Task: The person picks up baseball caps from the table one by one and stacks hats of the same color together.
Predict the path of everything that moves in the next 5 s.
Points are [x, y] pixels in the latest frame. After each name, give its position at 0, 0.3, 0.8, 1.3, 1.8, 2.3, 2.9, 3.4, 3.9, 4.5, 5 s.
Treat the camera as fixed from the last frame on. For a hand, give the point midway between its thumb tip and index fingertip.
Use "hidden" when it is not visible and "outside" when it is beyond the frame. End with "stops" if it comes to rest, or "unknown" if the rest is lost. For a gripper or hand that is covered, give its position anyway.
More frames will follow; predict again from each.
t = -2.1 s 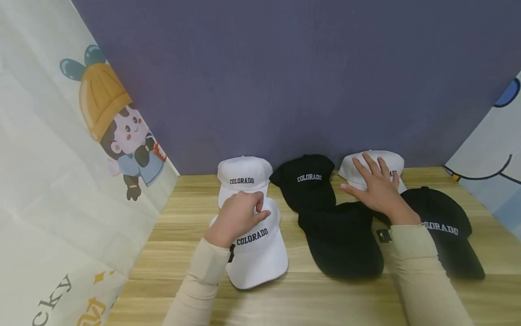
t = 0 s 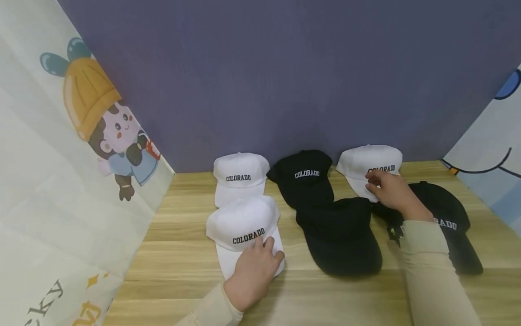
white Colorado baseball cap: [370, 168] [370, 168] [370, 167] [370, 167] [371, 167] [370, 165] [369, 159] [368, 164] [366, 160] [366, 153] [361, 145]
right hand: [370, 182] [373, 190] [375, 194] [377, 192] [376, 193] [370, 188] [386, 169] [388, 172] [388, 166] [390, 159] [388, 153]

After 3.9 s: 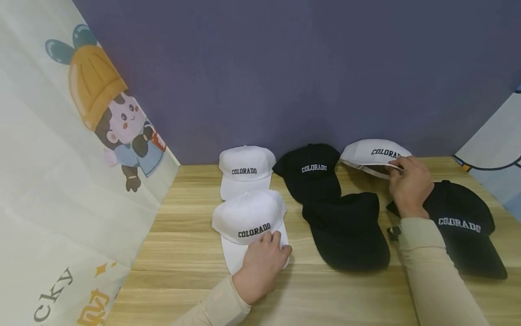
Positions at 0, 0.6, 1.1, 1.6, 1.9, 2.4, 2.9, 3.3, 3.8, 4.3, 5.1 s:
white Colorado baseball cap: [377, 156] [377, 148] [373, 140] [367, 135] [364, 133] [361, 132] [348, 135] [336, 139] [313, 150] [302, 158] [281, 178]
right hand: [399, 163] [402, 155] [400, 149] [397, 146] [396, 144] [394, 144] [385, 147] [372, 152] [351, 163] [339, 170] [316, 189]

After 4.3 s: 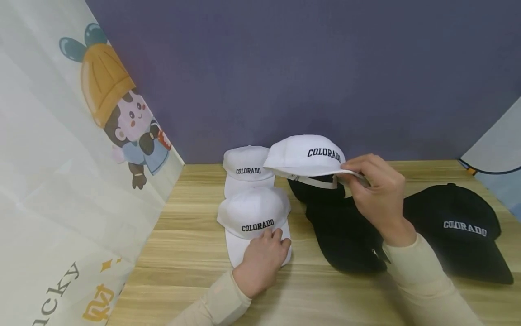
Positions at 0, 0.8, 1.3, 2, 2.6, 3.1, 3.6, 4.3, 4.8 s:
white Colorado baseball cap: [306, 158] [285, 178] [275, 185] [261, 198] [256, 202] [253, 206] [253, 206] [253, 211] [253, 213]
white Colorado baseball cap: [255, 225] [255, 226] [256, 227] [254, 232] [249, 237] [246, 241] [245, 240] [241, 246] [240, 251]
left hand: [278, 261] [277, 261] [278, 259] [280, 259] [280, 257] [281, 256] [283, 251] stops
right hand: [344, 170] [320, 189] [310, 197] [293, 210] [284, 216] [277, 223] [276, 225] [272, 232] [272, 237]

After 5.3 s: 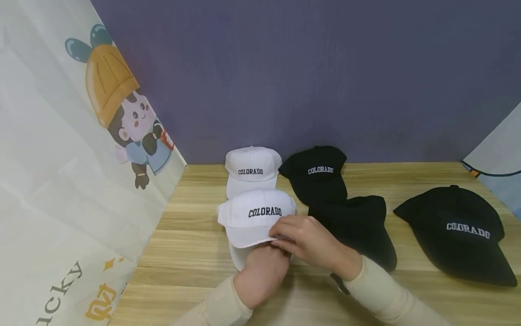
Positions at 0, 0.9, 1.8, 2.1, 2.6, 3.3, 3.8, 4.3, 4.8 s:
white Colorado baseball cap: [256, 216] [256, 217] [264, 228] [264, 229] [268, 231] stops
left hand: [285, 260] [285, 256] [265, 217] [261, 212] [244, 202] [241, 197] [243, 191] [243, 187] [238, 177]
right hand: [274, 244] [274, 257] [270, 264] [271, 266] [279, 268] stops

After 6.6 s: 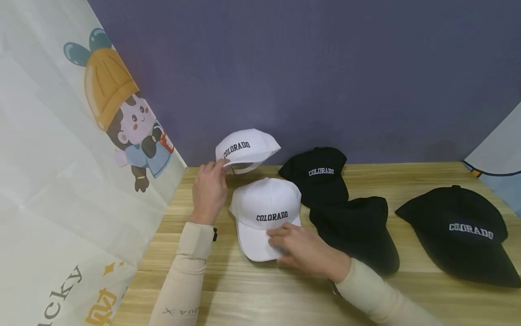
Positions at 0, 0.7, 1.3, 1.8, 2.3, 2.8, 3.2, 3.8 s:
white Colorado baseball cap: [247, 149] [245, 146] [246, 143] [247, 145] [253, 151] [262, 161] [266, 172] [268, 178]
left hand: [229, 164] [226, 161] [226, 159] [226, 160] [232, 164] [239, 173] [245, 181] [250, 185]
right hand: [277, 256] [273, 246] stops

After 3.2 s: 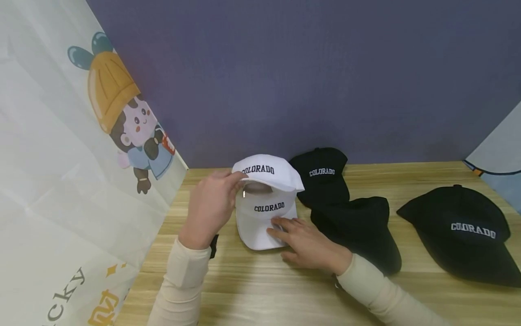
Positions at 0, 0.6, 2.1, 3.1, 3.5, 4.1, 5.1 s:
white Colorado baseball cap: [265, 213] [266, 215] [264, 226] [262, 233] [263, 235] [267, 238] [268, 238]
white Colorado baseball cap: [267, 173] [269, 178] [268, 188] [267, 193] [267, 194] stops
left hand: [246, 182] [251, 186] [260, 208] [258, 219] [259, 222] stops
right hand: [277, 245] [276, 245] [276, 245] [276, 246] [277, 245] [277, 245] [282, 257]

